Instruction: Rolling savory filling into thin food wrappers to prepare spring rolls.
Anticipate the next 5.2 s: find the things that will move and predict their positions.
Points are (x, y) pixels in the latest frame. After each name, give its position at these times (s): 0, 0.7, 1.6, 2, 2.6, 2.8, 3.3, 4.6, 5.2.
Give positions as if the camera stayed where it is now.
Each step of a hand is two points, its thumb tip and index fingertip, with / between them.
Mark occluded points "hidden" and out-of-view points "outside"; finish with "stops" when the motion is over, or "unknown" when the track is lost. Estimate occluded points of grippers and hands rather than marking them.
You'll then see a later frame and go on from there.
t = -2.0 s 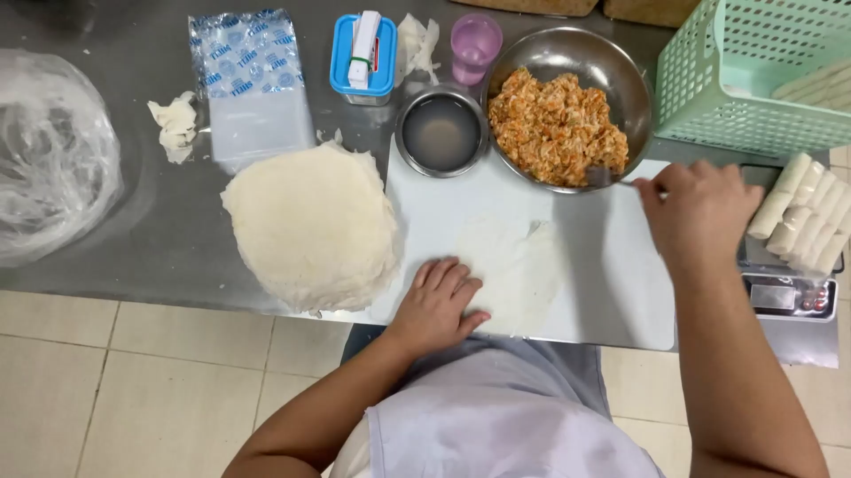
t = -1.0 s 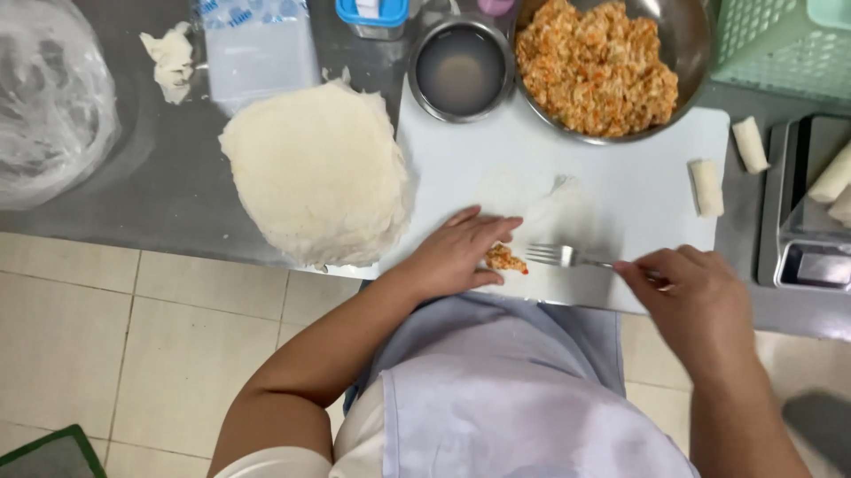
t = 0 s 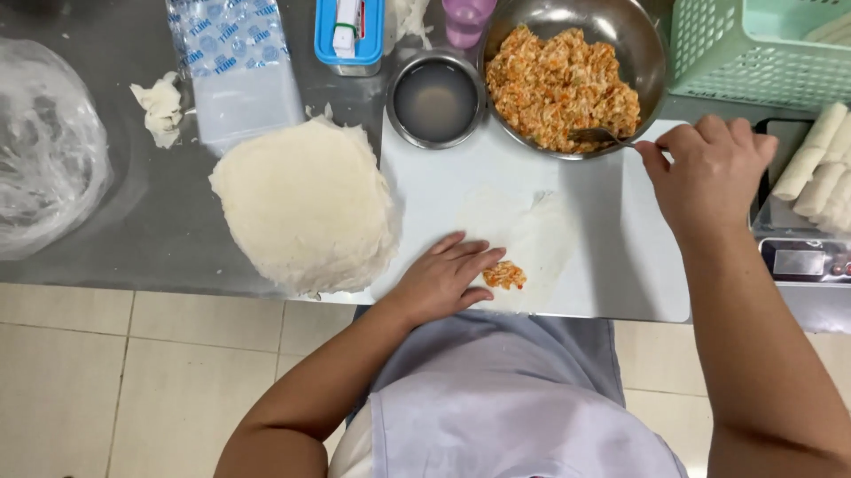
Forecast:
metal fork: (628, 143) (558, 281) (606, 170) stops
thin spring roll wrapper: (516, 250) (516, 250) (508, 230) (510, 243) (510, 235) (503, 234) (526, 235) (515, 223) (502, 224)
portion of orange filling: (504, 276) (503, 277) (507, 249) hidden hidden hidden hidden hidden hidden
left hand: (492, 295)/(500, 252) (507, 299)/(514, 242) (495, 273)/(492, 219) (498, 275)/(505, 238) (478, 267)/(486, 227) (469, 258)/(477, 238) (502, 258)/(515, 241) (514, 244)/(512, 236) (498, 233)/(517, 222)
right hand: (641, 140)/(668, 146) (576, 282)/(595, 293) (531, 220)/(529, 209) (510, 272)/(514, 243) (515, 263)/(505, 248) (503, 267)/(486, 252) (560, 269)/(551, 261) (521, 246)/(516, 232) (431, 143)/(438, 118)

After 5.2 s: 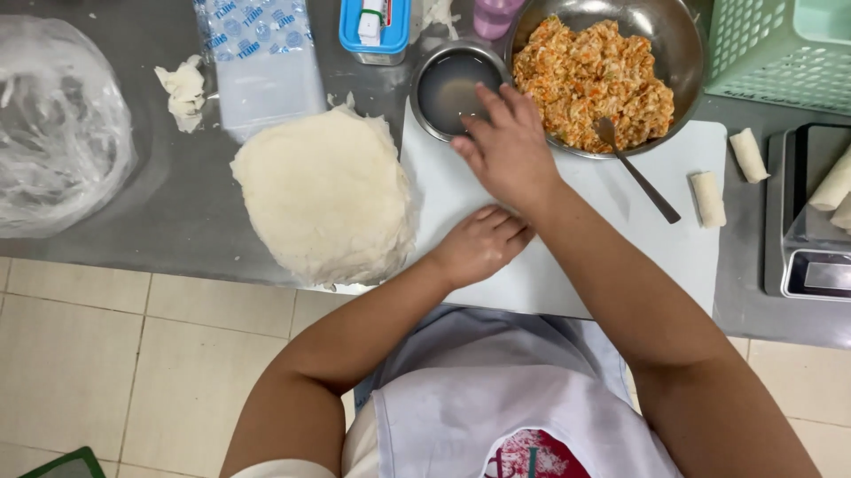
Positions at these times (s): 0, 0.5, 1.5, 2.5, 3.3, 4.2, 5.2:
thin spring roll wrapper: (521, 226) (506, 262) (500, 260) (498, 261) (503, 233) (737, 179) (737, 179)
thin spring roll wrapper: hidden hidden hidden hidden hidden (303, 207) (515, 226)
left hand: (517, 234)/(537, 224) (490, 284)/(500, 272) (485, 278)/(495, 270) (479, 269)/(480, 261) (490, 239)/(495, 232) (378, 239)/(371, 225) (489, 254)/(489, 253)
right hand: (454, 141)/(462, 116) (521, 263)/(511, 227) (506, 267)/(484, 235) (516, 281)/(509, 266) (506, 246)/(504, 223) (567, 216)/(563, 191) (577, 291)/(569, 281)

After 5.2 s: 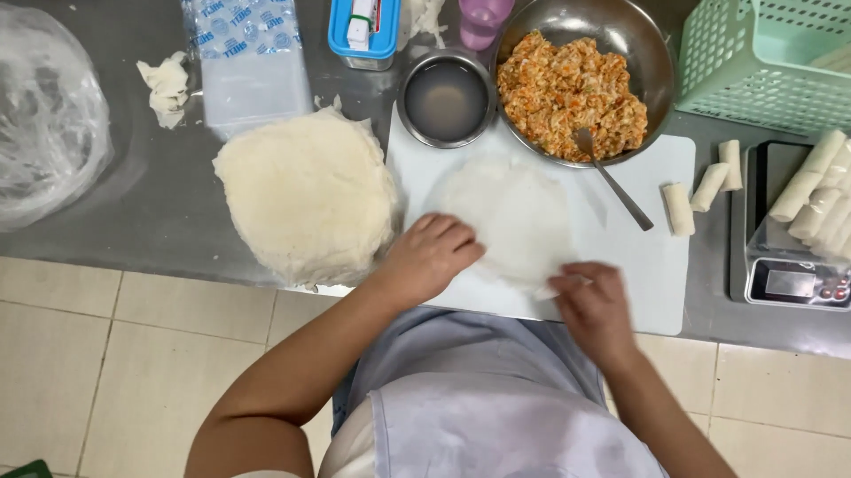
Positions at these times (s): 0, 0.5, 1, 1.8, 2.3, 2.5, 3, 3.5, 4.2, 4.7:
metal fork: (612, 183) (643, 154) (619, 144) (558, 281) (610, 166) (628, 146) (605, 165) (556, 277) (552, 274) (596, 146)
thin spring roll wrapper: (503, 223) (490, 247) stops
left hand: (476, 252)/(476, 251) (496, 304)/(492, 303) (498, 314)/(481, 246) (488, 296)/(508, 241) (533, 186)/(529, 180) (516, 189)/(534, 182) (483, 309)/(493, 252) (492, 290)/(497, 244) (477, 298)/(476, 249) (478, 304)/(467, 259)
right hand: (561, 291)/(553, 281) (691, 193)/(672, 164) (627, 132)/(639, 140) (582, 282)/(589, 281) (628, 168)/(640, 174) (646, 148)/(661, 157) (622, 171)/(628, 181) (579, 281)/(592, 276) (572, 284)/(584, 284) (620, 185)/(602, 146)

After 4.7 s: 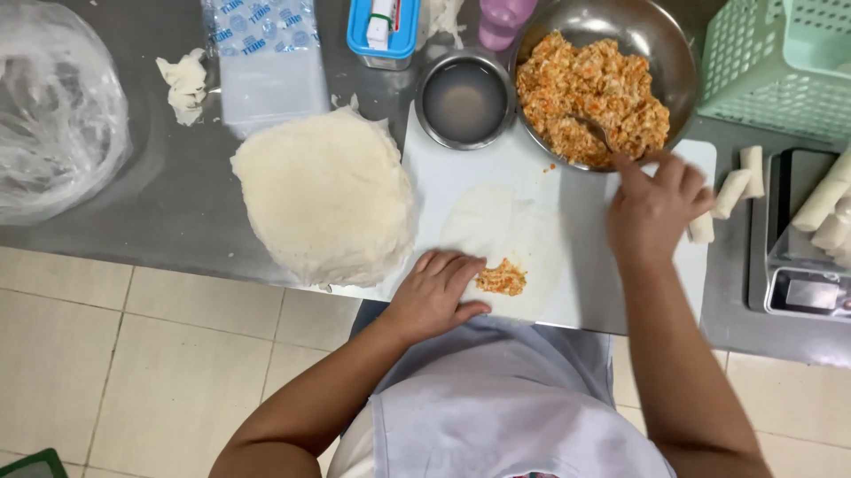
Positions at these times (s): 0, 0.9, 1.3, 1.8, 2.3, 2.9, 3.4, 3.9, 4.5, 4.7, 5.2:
metal fork: (614, 150) (631, 166) stops
thin spring roll wrapper: (504, 250) (504, 250) (504, 250) (504, 250) (504, 250) (513, 230) (510, 235) (513, 226) (525, 231) (523, 229) (510, 225)
portion of orange filling: (501, 279) (501, 279) (501, 279) (501, 279) (501, 279) (515, 248) hidden hidden hidden hidden hidden
left hand: (491, 308)/(481, 262) (490, 303)/(488, 262) (477, 286)/(479, 252) (498, 207)/(509, 178) (487, 273)/(497, 248) (505, 271)/(510, 230) (502, 275)/(513, 231) (498, 259)/(505, 223) (511, 268)/(514, 240) (507, 261)/(504, 230) (508, 260)/(512, 240)
right hand: (638, 190)/(621, 150) (531, 195)/(534, 181) (554, 283)/(553, 271) (536, 187)/(539, 183) (559, 297)/(540, 281) (535, 223)/(530, 209) (506, 275)/(507, 247) (522, 255)/(517, 248) (558, 274)/(552, 255) (550, 259)/(539, 247) (524, 260)/(525, 234)

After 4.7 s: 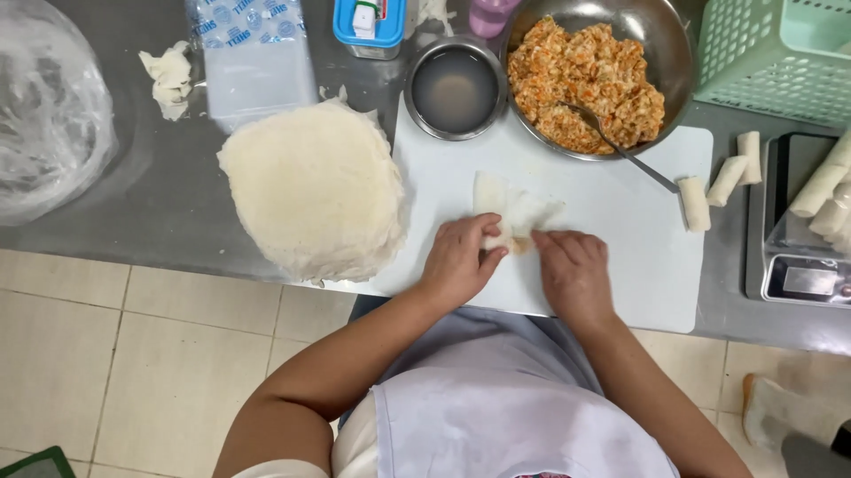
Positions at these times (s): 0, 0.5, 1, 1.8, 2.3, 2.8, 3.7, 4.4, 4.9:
thin spring roll wrapper: (516, 219) (503, 215) (501, 198) (481, 251) (478, 252) (477, 250) (479, 241) (531, 269) (717, 191)
left hand: (501, 251)/(497, 220) (501, 250)/(505, 231) (510, 222)/(511, 218) (481, 277)/(486, 267) (468, 280)/(484, 264) (468, 278)/(481, 260) (477, 234)/(468, 235) (467, 310)/(469, 255) (466, 304)/(464, 261)
right hand: (544, 248)/(533, 236) (518, 250)/(519, 223) (513, 225)/(514, 214) (507, 267)/(496, 232) (493, 233)/(483, 196) (483, 224)/(470, 197) (489, 238)/(490, 228) (557, 287)/(546, 259) (552, 229)/(588, 207)

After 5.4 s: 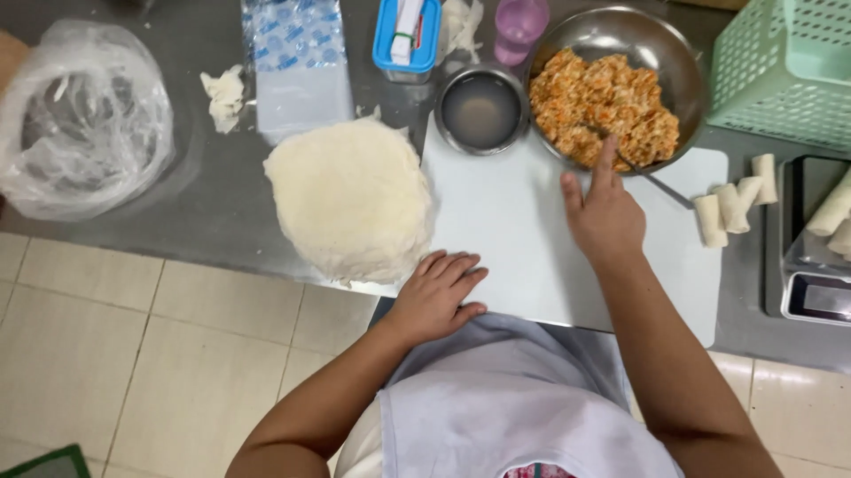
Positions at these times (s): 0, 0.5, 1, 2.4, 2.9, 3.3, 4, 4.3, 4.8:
metal fork: (645, 174) (645, 174) (645, 174) (651, 138) (626, 167) (556, 277) (558, 270) (599, 200) (623, 171)
thin spring roll wrapper: hidden (351, 191) (355, 197) (508, 251) stops
portion of orange filling: hidden hidden hidden hidden (577, 149) (513, 287) (507, 282) stops
left hand: (485, 309)/(484, 273) (381, 205)/(374, 207) (375, 191)/(373, 190) (510, 277)/(523, 261) (532, 300)/(534, 241) (515, 314)/(530, 256) (495, 306)/(493, 251) (492, 305)/(486, 250) (492, 303)/(491, 256)
right hand: (566, 175)/(612, 137) (418, 277)/(403, 242) (413, 285)/(390, 249) (693, 144)/(691, 156) (639, 171)/(641, 177) (573, 276)/(578, 274) (590, 275)/(601, 273) (632, 211)/(638, 214) (530, 185)/(559, 145)

